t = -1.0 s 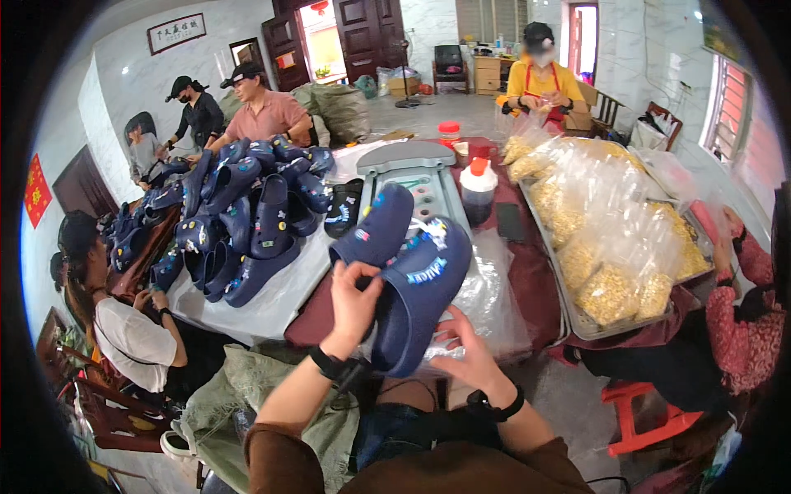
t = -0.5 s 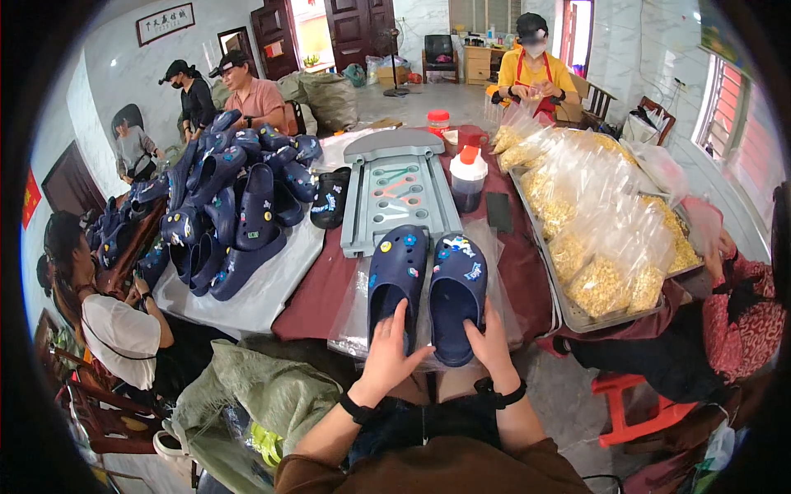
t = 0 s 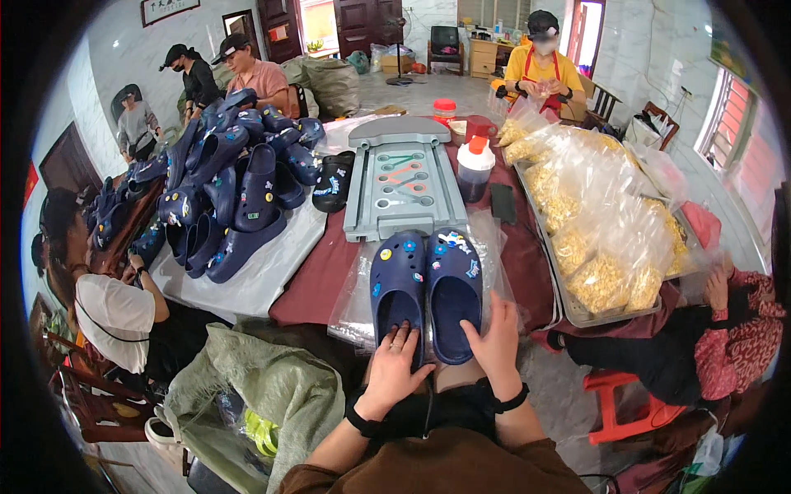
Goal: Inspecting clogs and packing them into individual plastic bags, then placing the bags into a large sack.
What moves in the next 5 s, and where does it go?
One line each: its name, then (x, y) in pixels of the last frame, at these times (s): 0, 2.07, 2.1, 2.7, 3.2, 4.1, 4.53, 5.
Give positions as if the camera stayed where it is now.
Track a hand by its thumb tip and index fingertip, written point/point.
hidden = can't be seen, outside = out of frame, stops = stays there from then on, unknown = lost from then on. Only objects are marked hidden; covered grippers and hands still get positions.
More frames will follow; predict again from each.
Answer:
navy clog with flower charms: (398, 291) (413, 279) (414, 279) (419, 278) (442, 278) (517, 265) stops
navy clog with lettering charm: (455, 291) (460, 270) (461, 271) (461, 264) (479, 255) (548, 240) stops
clear plastic bag: (426, 296) (426, 296) (426, 296) (426, 296) (426, 296) (420, 297) (418, 304) (394, 297)
left hand: (431, 366)/(414, 331) (448, 335)/(446, 317) (449, 335)/(447, 317) (452, 334)/(451, 319) (418, 330)/(410, 312) (437, 339)/(440, 302) (433, 344)/(442, 327) (320, 295)/(350, 275)
right hand: (471, 317)/(489, 296) (436, 357)/(487, 297) (437, 356)/(488, 296) (442, 349)/(477, 292) (481, 331)/(500, 287) (559, 328)/(563, 299) stops

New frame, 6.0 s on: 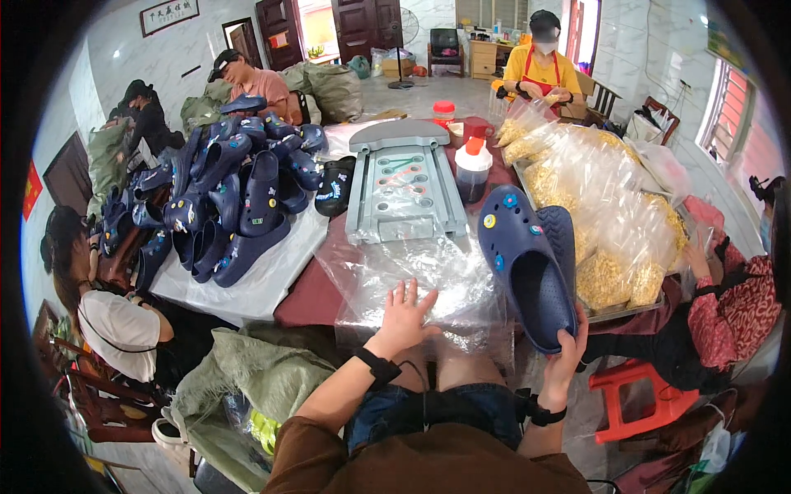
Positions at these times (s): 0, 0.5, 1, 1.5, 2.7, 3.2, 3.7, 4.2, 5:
navy clog with flower charms: (524, 266) (512, 268) (490, 277) (499, 280) (508, 276) (479, 295) (474, 294) (480, 284) (488, 268)
navy clog with lettering charm: (559, 245) (546, 245) (524, 248) (534, 242) (546, 242) (522, 271) (517, 270) (525, 262) (537, 249)
clear plastic bag: (410, 269) (393, 272) (401, 281) (398, 274) (398, 274) (310, 226) (327, 295) (327, 241) (385, 269)
left hand: (438, 332)/(435, 290) (427, 322)/(403, 277) (431, 327)/(431, 284) (433, 323)/(425, 284) (386, 267)/(403, 269) (320, 253)/(327, 238) (343, 292)/(351, 290) (309, 253)/(323, 241) (384, 282)/(393, 285)
right hand: (563, 333)/(577, 303) (555, 337)/(569, 304) (542, 341)/(554, 305) (561, 348)/(565, 306) (570, 345)/(567, 313) (520, 346)/(543, 313) (513, 347)/(538, 313) unknown

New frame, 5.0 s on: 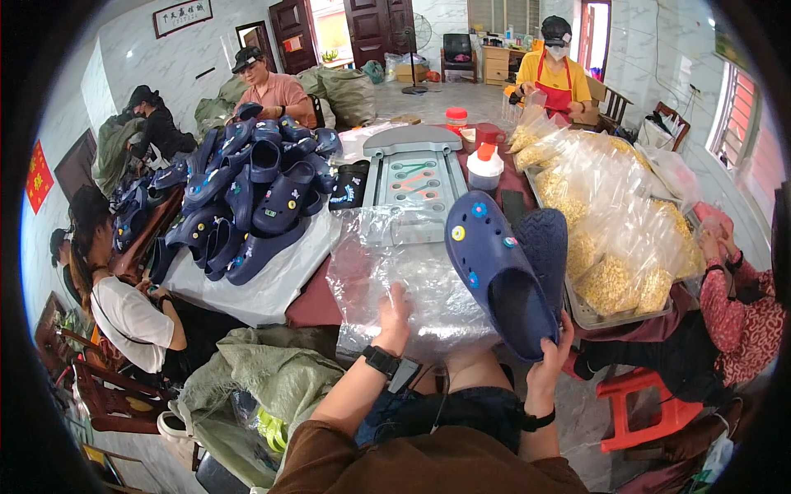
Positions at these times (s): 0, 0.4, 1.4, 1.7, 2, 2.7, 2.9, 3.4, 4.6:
navy clog with flower charms: (497, 272) (461, 294) (479, 295) (497, 281) (469, 275) (457, 285) (445, 293) (433, 304) (464, 317)
navy clog with lettering charm: (545, 253) (506, 265) (525, 270) (551, 248) (526, 244) (513, 241) (510, 252) (479, 286) (504, 269)
clear plastic bag: (395, 272) (379, 276) (387, 274) (390, 290) (392, 295) (390, 274) (384, 273) (379, 268) (353, 295)
left hand: (395, 284)/(404, 288) (414, 310)/(407, 304) (412, 338)/(405, 303) (441, 327)/(430, 290) (440, 322)/(424, 275) (408, 281)/(370, 241) (394, 282)/(359, 245) (398, 283)/(393, 263) (455, 367)/(439, 288)
right hand: (546, 339)/(560, 310) (506, 335)/(528, 301) (541, 337)/(555, 308) (572, 344)/(577, 307) (541, 330)/(557, 294) (518, 319)/(542, 281) (503, 331)/(527, 295) (490, 340)/(510, 309) (489, 323)/(508, 306)

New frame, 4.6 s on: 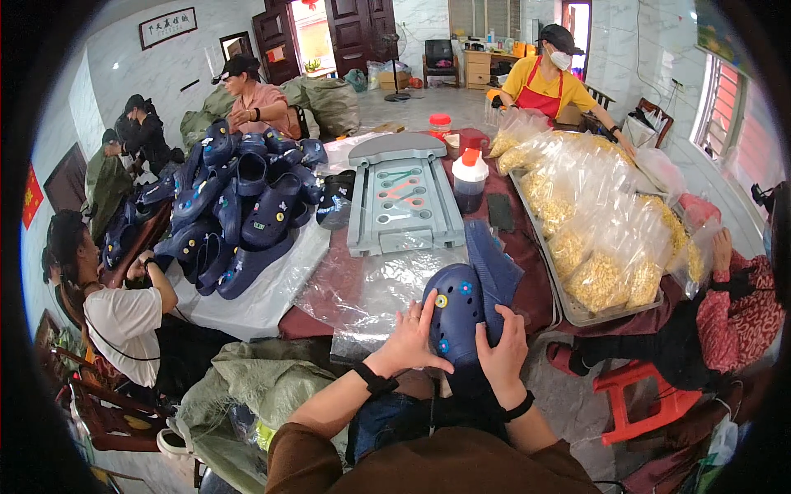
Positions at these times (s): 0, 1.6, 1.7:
navy clog with flower charms: (457, 321) (422, 290) (421, 290)
navy clog with lettering charm: (494, 272) (461, 277) (460, 277)
left hand: (451, 371)/(430, 293) (401, 300)/(399, 293) (402, 299)/(399, 291)
right hand: (482, 325)/(500, 308) (449, 314)/(469, 278) (443, 318)/(468, 275)

